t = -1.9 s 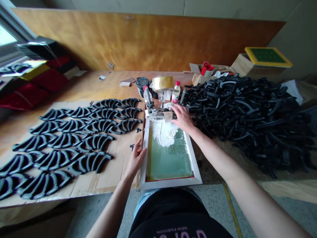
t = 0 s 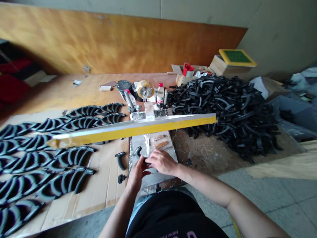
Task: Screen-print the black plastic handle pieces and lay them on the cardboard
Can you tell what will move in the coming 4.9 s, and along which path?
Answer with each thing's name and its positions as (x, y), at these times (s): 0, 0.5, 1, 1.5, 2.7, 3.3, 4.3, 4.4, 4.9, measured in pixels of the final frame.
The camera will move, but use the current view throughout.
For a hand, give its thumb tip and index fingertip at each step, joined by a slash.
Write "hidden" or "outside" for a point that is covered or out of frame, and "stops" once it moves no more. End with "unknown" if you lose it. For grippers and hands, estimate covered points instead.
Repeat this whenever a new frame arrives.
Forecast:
screen-printing frame with green mesh: (146, 127) (146, 127) (146, 127) (147, 125) (155, 154) (149, 135) (149, 126) stops
small wooden squeegee: (149, 109) (149, 109) (149, 109) (149, 109) (154, 138) (151, 110) stops
black plastic handle: (140, 155) (126, 160) (113, 165) stops
black plastic handle: hidden (203, 130) (156, 141) (154, 142) hidden hidden (105, 173) (106, 172) (109, 168)
black plastic handle: hidden hidden hidden hidden hidden hidden (195, 130) (192, 130) (175, 136)
right hand: (153, 158)/(150, 157) (202, 132)/(201, 130) (158, 143)/(155, 142) (153, 144)/(153, 136) (157, 141)/(156, 144) (175, 115)/(174, 115) (196, 130)/(192, 129) (188, 129)/(183, 127) (173, 133)/(169, 130)

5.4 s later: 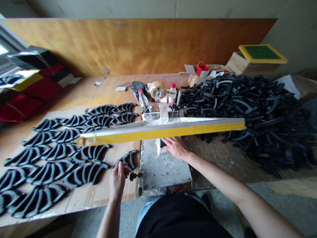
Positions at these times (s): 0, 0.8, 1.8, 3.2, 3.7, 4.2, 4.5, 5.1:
screen-printing frame with green mesh: (163, 128) (165, 128) (165, 156) (164, 127) (164, 127) (164, 127) (164, 127) (167, 137)
small wooden squeegee: (163, 110) (163, 110) (167, 142) (166, 111) stops
black plastic handle: (165, 143) (168, 142) hidden (154, 155) (135, 162) (116, 170) (109, 175) (109, 175)
left hand: (123, 161)/(127, 164) (119, 131)/(128, 127) (144, 157)/(142, 152) (155, 154)/(159, 157) unknown
right hand: (164, 150)/(160, 142) (185, 126)/(185, 126) (168, 146)/(167, 149) (162, 156)/(161, 155) unknown

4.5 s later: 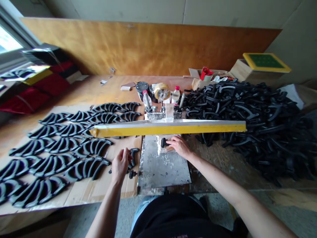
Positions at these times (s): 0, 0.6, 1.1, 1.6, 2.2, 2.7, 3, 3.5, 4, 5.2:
screen-printing frame with green mesh: (168, 126) (169, 137) (169, 131) (169, 131) (167, 158) (166, 157) (167, 157) (167, 141) (170, 127) (170, 127)
small wooden squeegee: (169, 111) (169, 111) (169, 111) (169, 111) (169, 124) (170, 142) (168, 145) (170, 112) stops
black plastic handle: (134, 156) (134, 156) (134, 156) (134, 156) (134, 156) (134, 156) (134, 156) (134, 156) (134, 156) (128, 143)
black plastic handle: (126, 160) (126, 160) (126, 160) (126, 160) (126, 160) (126, 160) (126, 160) (126, 160) (126, 160) (123, 145)
black plastic handle: (121, 164) (121, 164) (121, 164) (121, 164) (121, 164) (121, 164) (121, 164) (121, 164) (121, 164) (117, 147)
black plastic handle: (112, 170) (112, 170) (112, 170) (112, 170) (112, 170) (112, 170) (112, 170) (112, 170) (112, 170) (110, 150)
black plastic handle: (167, 143) (168, 143) (169, 143) (169, 143) hidden hidden hidden hidden (158, 147) (109, 155)
left hand: (128, 149)/(131, 153) (124, 131)/(135, 131) (129, 129)/(134, 126) (132, 131)/(135, 126) (144, 157)/(141, 150) (144, 157)/(143, 152) (144, 157)/(143, 152) (130, 138)/(136, 131) (150, 156)/(156, 158) (117, 156)/(116, 156)

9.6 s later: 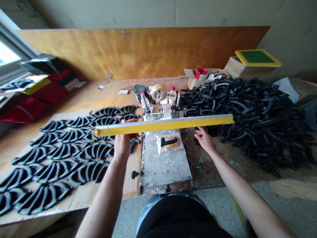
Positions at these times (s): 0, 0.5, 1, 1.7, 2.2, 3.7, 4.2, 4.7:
screen-printing frame with green mesh: (166, 124) (167, 155) (167, 154) (167, 158) (164, 128) (164, 124) (164, 124) (166, 146)
small wooden squeegee: (167, 111) (167, 120) (167, 132) (165, 131) (166, 112) stops
black plastic handle: hidden hidden hidden hidden hidden (196, 134) (165, 141) hidden
left hand: (124, 123)/(135, 124) (146, 152)/(141, 146) (146, 153)/(144, 148) (146, 153)/(143, 148) (133, 126)/(138, 122) unknown
right hand: (197, 134)/(197, 127) (171, 124)/(168, 119) (169, 136)/(167, 135) (163, 138)/(160, 134) (183, 134)/(182, 130) (195, 136)/(192, 134) (166, 146)/(164, 141) unknown

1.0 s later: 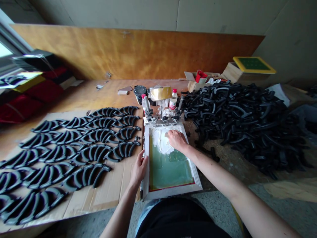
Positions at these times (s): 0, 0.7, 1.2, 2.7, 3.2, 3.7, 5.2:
screen-printing frame with green mesh: (169, 157) (170, 161) (169, 131) (170, 128) (170, 128) (171, 150) (171, 157)
small wooden squeegee: (169, 135) (169, 135) (171, 116) stops
black plastic handle: hidden hidden hidden (196, 137) (167, 144) hidden hidden
left hand: (148, 156)/(145, 151) (149, 157)/(144, 151) (138, 129)/(142, 125) unknown
right hand: (171, 139)/(168, 138) (165, 141)/(162, 137) (184, 137)/(183, 133) (196, 139)/(193, 137) (168, 149)/(165, 144) unknown

